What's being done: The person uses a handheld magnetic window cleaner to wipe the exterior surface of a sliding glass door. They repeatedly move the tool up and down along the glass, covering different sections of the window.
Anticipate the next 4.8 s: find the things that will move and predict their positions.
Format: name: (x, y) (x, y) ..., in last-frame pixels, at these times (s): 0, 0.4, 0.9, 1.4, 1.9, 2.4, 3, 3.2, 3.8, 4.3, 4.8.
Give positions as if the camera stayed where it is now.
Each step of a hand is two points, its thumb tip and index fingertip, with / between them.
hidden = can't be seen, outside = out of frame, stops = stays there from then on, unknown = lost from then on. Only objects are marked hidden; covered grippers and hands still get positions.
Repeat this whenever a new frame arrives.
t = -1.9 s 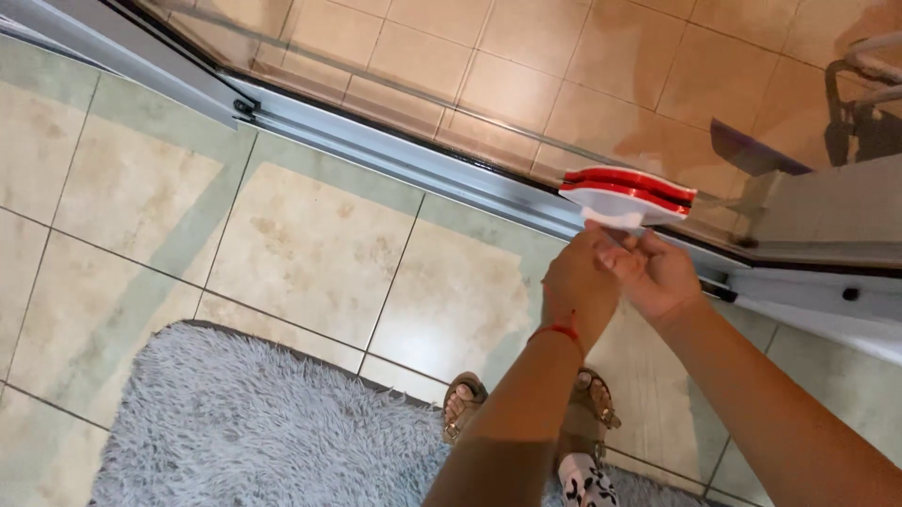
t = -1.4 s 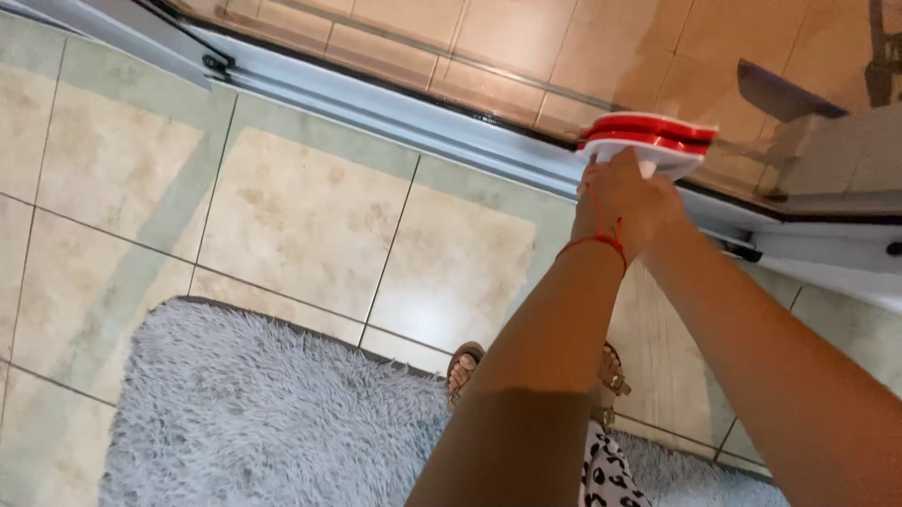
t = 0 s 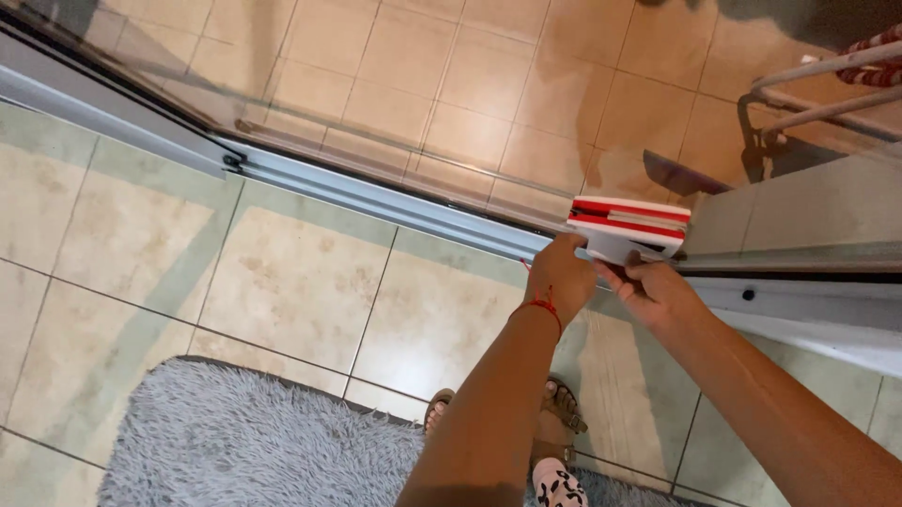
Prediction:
red and white triangular magnetic window cleaner: (627, 230) (639, 224) (630, 212) (645, 211) (685, 205) (736, 201) (813, 184) (859, 185) outside hidden hidden
left hand: (594, 268)/(589, 247) (599, 283)/(604, 258) (602, 260)/(600, 250) (631, 252)/(609, 246) (670, 250)/(651, 257) (719, 253)/(676, 256) (764, 255)/(694, 251) (778, 263)/(715, 257) outside/(857, 244) outside unknown
right hand: (628, 263)/(628, 248) (637, 264)/(638, 250) (636, 254)/(640, 234) (649, 256)/(648, 243) (692, 241)/(677, 238) (741, 249)/(720, 253) (838, 233)/(802, 255) (893, 237)/(836, 259) outside unknown

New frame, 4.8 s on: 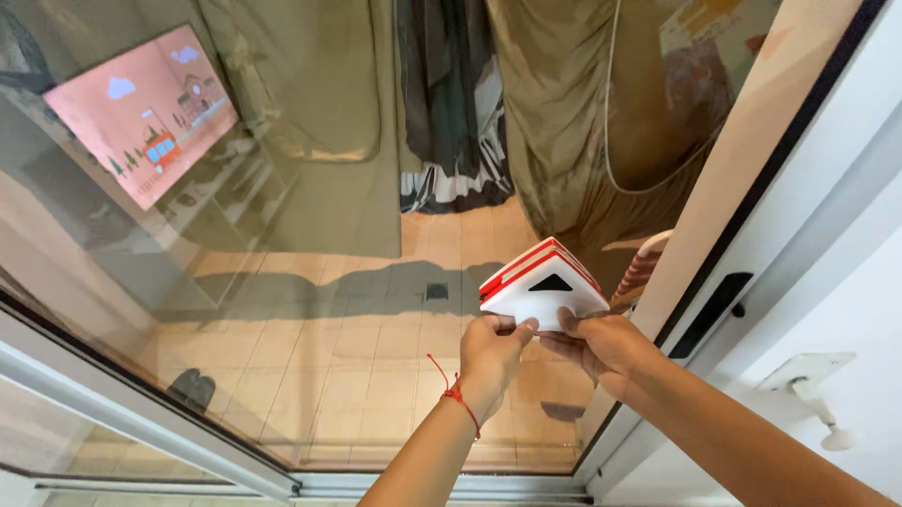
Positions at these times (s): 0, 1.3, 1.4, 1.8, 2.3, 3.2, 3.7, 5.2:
red and white triangular magnetic window cleaner: (545, 289) (539, 142) (537, 133) (543, 76) outside outside outside hidden
left hand: (538, 326)/(529, 327) (521, 182)/(515, 214) (521, 176)/(516, 205) (530, 137)/(492, 160) (505, 49)/(497, 76) outside outside unknown
right hand: (553, 308)/(563, 318) (559, 166)/(552, 194) (560, 158)/(555, 188) (567, 118)/(582, 122) outside/(566, 10) outside outside unknown

